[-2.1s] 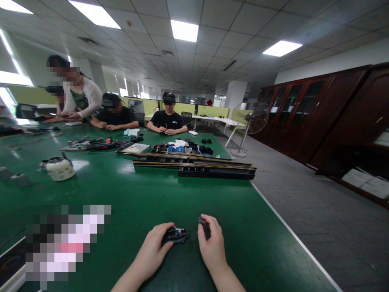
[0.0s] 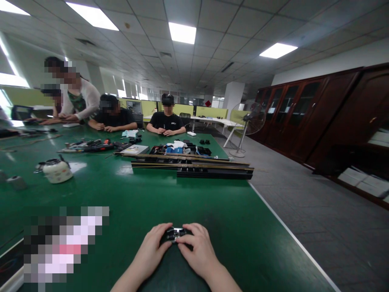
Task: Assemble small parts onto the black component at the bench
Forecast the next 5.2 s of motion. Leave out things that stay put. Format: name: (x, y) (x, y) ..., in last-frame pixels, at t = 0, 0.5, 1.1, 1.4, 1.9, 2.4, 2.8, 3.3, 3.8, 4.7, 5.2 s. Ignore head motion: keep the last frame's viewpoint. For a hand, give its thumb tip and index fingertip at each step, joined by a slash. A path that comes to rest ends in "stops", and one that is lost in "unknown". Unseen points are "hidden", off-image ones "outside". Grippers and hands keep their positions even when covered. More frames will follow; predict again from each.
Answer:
black plastic component: (174, 235) (175, 235) (173, 232) (173, 233) (173, 233) (173, 233) (173, 234) (173, 233) (173, 238) (174, 236) (177, 224)
small gray and metal part: (178, 234) (178, 234) (176, 231) (177, 232) (176, 232) (176, 232) (175, 233) (176, 232) (179, 238) (180, 235) (181, 222)
left hand: (168, 240)/(173, 226) (167, 241)/(172, 224) (165, 236)/(171, 221) (167, 237)/(172, 225) (165, 238)/(171, 223) (165, 238)/(171, 223) (164, 238)/(171, 223) (165, 238)/(171, 223) (168, 245)/(174, 227) (169, 243)/(175, 229) (173, 227)/(178, 216)
right hand: (180, 245)/(175, 241) (194, 230)/(190, 222) (194, 232)/(188, 225) (194, 232)/(188, 226) (194, 232)/(187, 230) (194, 232)/(187, 231) (194, 233)/(187, 231) (194, 232)/(187, 229) (182, 245)/(180, 236) (181, 245)/(179, 238) (183, 228)/(180, 223)

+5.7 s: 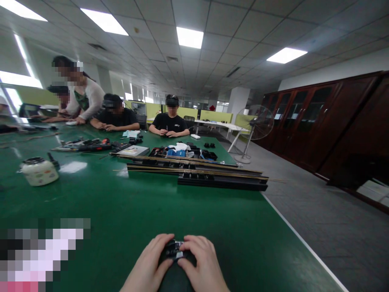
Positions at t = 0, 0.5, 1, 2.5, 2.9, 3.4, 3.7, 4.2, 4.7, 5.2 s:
black plastic component: (174, 251) (175, 251) (175, 251) (178, 245) stops
small gray and metal part: (180, 250) (191, 241) (204, 229) (204, 229) (197, 233) (186, 243) (183, 247) stops
left hand: (167, 259)/(175, 239) (164, 261)/(174, 239) (165, 261)/(175, 239) (169, 254)/(178, 235) (168, 251)/(177, 233) (172, 250)/(179, 234) stops
right hand: (181, 262)/(178, 253) (192, 246)/(190, 237) (203, 233)/(205, 224) (205, 231)/(206, 224) (197, 235)/(197, 228) (188, 248)/(186, 239) (183, 256)/(181, 249) (184, 257)/(181, 249) (184, 257)/(182, 248) (185, 257)/(181, 245)

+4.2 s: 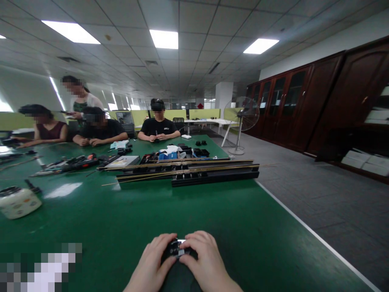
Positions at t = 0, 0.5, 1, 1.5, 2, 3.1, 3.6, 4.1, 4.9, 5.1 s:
small gray and metal part: (182, 248) (181, 248) (181, 248) (180, 247) (179, 246) (183, 242) (193, 232) (200, 225) (193, 233) (182, 244)
right hand: (182, 259)/(178, 251) (182, 259)/(179, 250) (183, 259)/(178, 247) (183, 258)/(179, 245) (183, 256)/(180, 244) (185, 248)/(182, 240) (194, 235)/(192, 226) (201, 228)/(200, 220) (195, 235)/(193, 226) (185, 248)/(181, 239)

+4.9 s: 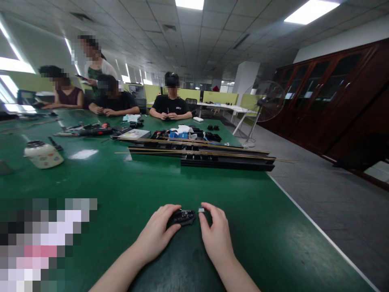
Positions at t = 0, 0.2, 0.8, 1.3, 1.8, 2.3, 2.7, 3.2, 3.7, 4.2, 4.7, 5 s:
small gray and metal part: (201, 210) (190, 218) (188, 221) (186, 218) (186, 218) (186, 218) (186, 218) (186, 218) (188, 221) (189, 220) (193, 215) (200, 211)
right hand: (203, 213)/(202, 204) (192, 222)/(189, 214) (190, 229)/(185, 222) (192, 227)/(189, 213) (192, 227)/(189, 215) (192, 226)/(189, 216) (192, 227)/(189, 213) (191, 228)/(189, 213) (189, 231)/(187, 219) (189, 229)/(187, 219) (195, 220)/(192, 212) (201, 215)/(199, 206)

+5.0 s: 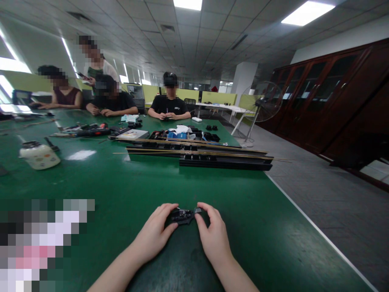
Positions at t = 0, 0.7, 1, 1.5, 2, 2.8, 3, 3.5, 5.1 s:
small gray and metal part: (198, 211) (208, 204) (210, 203) (207, 204) (203, 206) (188, 217) (188, 217) (187, 219) (185, 213)
right hand: (200, 214)/(197, 205) (208, 208)/(208, 199) (210, 208)/(210, 198) (208, 208)/(207, 199) (205, 209)/(202, 201) (190, 222)/(187, 213) (188, 223)/(186, 214) (189, 228)/(185, 220) (192, 222)/(189, 206)

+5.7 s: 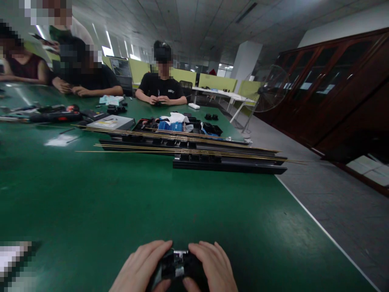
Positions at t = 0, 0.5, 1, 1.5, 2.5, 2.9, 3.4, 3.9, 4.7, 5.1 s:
black plastic component: (174, 264) (174, 264) (171, 278) (172, 281) (173, 286) (173, 290) outside outside outside (173, 291)
small gray and metal part: (180, 264) (180, 263) (181, 283) (192, 286) (241, 262) (224, 270) outside outside outside outside

